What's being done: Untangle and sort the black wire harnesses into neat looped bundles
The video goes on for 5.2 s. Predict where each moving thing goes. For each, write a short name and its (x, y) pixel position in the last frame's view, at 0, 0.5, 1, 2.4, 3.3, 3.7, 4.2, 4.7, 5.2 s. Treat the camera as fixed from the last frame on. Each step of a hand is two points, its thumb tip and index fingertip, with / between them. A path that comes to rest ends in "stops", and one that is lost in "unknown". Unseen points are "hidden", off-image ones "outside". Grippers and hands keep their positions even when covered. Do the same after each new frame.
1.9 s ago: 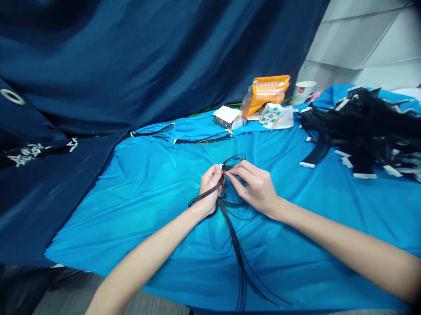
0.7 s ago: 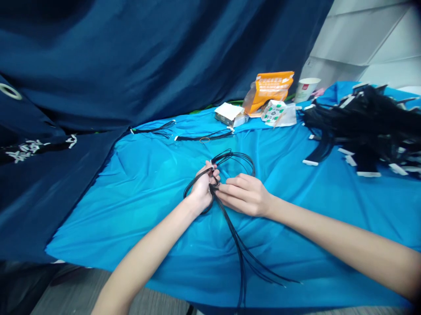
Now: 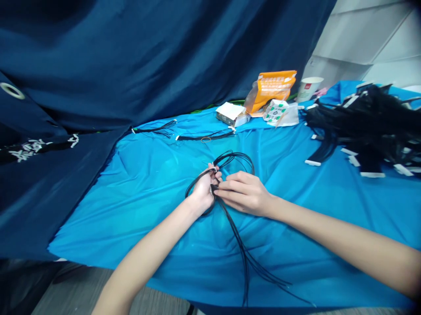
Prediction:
left hand: (211, 163)/(217, 169) (208, 154)/(215, 165) (212, 154)/(217, 168) (217, 156)/(222, 170) stops
right hand: (221, 197)/(216, 195) (231, 179)/(226, 181) (243, 166)/(237, 166) (236, 173)/(232, 173) (229, 188)/(221, 183) (228, 204)/(224, 207) (226, 200)/(220, 200) (266, 138)/(262, 136) (236, 172)/(237, 178)

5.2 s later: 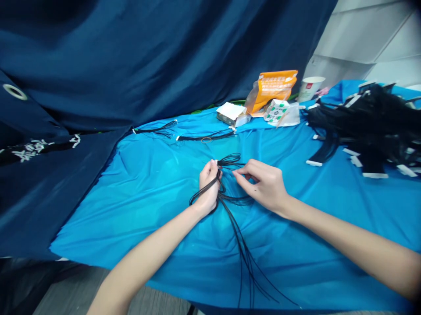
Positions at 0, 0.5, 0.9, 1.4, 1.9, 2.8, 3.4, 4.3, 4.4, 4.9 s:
left hand: (216, 158)/(220, 171) (216, 158)/(220, 171) (215, 158)/(220, 171) (219, 158)/(223, 170) (226, 162)/(227, 175) (211, 155)/(215, 167) (215, 163)/(219, 169) (215, 161)/(219, 169) (214, 161)/(219, 169) (209, 154)/(215, 166)
right hand: (237, 173)/(238, 179) (235, 174)/(237, 180) (234, 174)/(235, 182) (234, 173)/(233, 182) (234, 176)/(233, 182) (226, 196)/(223, 199) (223, 195)/(224, 197) (223, 196)/(221, 197) (222, 197)/(219, 197) (259, 144)/(253, 149)

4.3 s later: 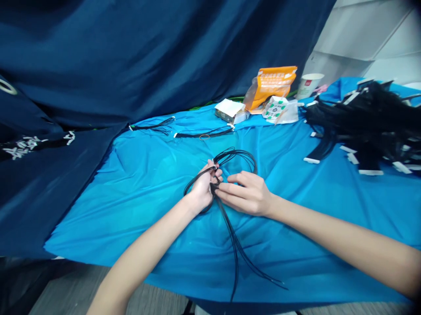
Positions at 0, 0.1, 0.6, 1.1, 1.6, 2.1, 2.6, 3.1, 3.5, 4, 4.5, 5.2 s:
left hand: (213, 159)/(217, 167) (212, 159)/(217, 166) (207, 152)/(213, 164) (213, 153)/(217, 166) (216, 154)/(219, 166) (216, 154)/(219, 166) (216, 154)/(219, 166) (216, 153)/(219, 166) (217, 153)/(220, 167) (221, 155)/(224, 170) (221, 155)/(224, 170) (212, 151)/(217, 166)
right hand: (221, 193)/(219, 195) (220, 194)/(217, 194) (257, 141)/(251, 146) (232, 173)/(229, 174) (233, 171)/(229, 171) (233, 172)/(230, 172) (233, 171)/(230, 171) (233, 170)/(231, 171) (233, 170)/(230, 171) (232, 171)/(233, 176) (232, 172)/(229, 173) (224, 201)/(219, 201)

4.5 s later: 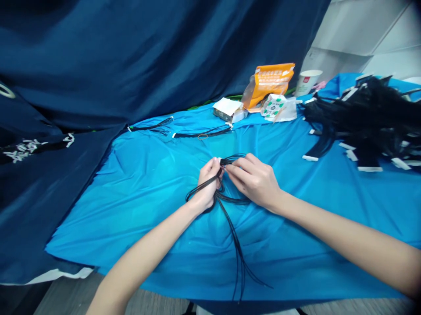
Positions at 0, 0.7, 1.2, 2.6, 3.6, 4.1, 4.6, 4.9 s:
black wire harness with white connector: (218, 192) (212, 190) (212, 190) (215, 191) (216, 191) (220, 195) (211, 188) (210, 188)
left hand: (218, 154)/(221, 169) (208, 151)/(214, 165) (209, 152)/(215, 166) (209, 154)/(215, 166) (212, 154)/(217, 167) (219, 156)/(222, 171) (206, 151)/(210, 164) (206, 151)/(210, 164)
right hand: (229, 171)/(226, 172) (221, 200)/(216, 201) (232, 169)/(228, 171) (230, 170)/(231, 176) (230, 169)/(230, 175) (228, 173)/(226, 176) (223, 194)/(216, 193) (219, 196)/(217, 198)

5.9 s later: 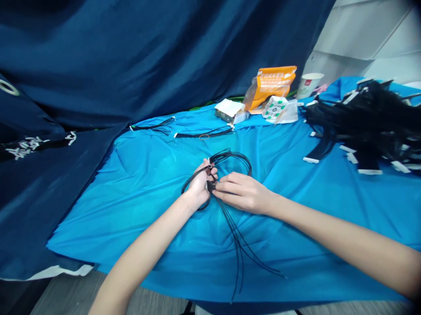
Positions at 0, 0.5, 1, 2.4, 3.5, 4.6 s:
black wire harness with white connector: (211, 187) (211, 187) (215, 190) (216, 191) (220, 194) (214, 189)
left hand: (208, 157)/(212, 165) (206, 151)/(211, 164) (212, 153)/(215, 165) (215, 153)/(218, 166) (222, 156)/(224, 172) (216, 153)/(217, 167)
right hand: (220, 196)/(215, 196) (243, 154)/(239, 156) (234, 170)/(230, 172) (233, 170)/(230, 172) (231, 173)/(232, 179) (221, 199)/(219, 200)

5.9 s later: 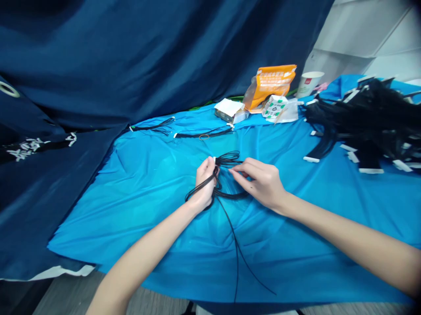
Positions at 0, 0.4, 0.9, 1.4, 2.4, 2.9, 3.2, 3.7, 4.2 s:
left hand: (213, 153)/(217, 168) (214, 153)/(217, 167) (214, 154)/(218, 166) (215, 153)/(219, 166) (221, 156)/(222, 171) (222, 157)/(224, 172) (217, 155)/(219, 167) (210, 152)/(210, 167) (208, 152)/(211, 165)
right hand: (234, 172)/(232, 175) (233, 172)/(232, 176) (233, 170)/(234, 176) (233, 170)/(233, 175) (231, 172)/(231, 176) (230, 174)/(231, 178) (230, 178)/(225, 174) (223, 203)/(221, 205) (246, 154)/(241, 160)

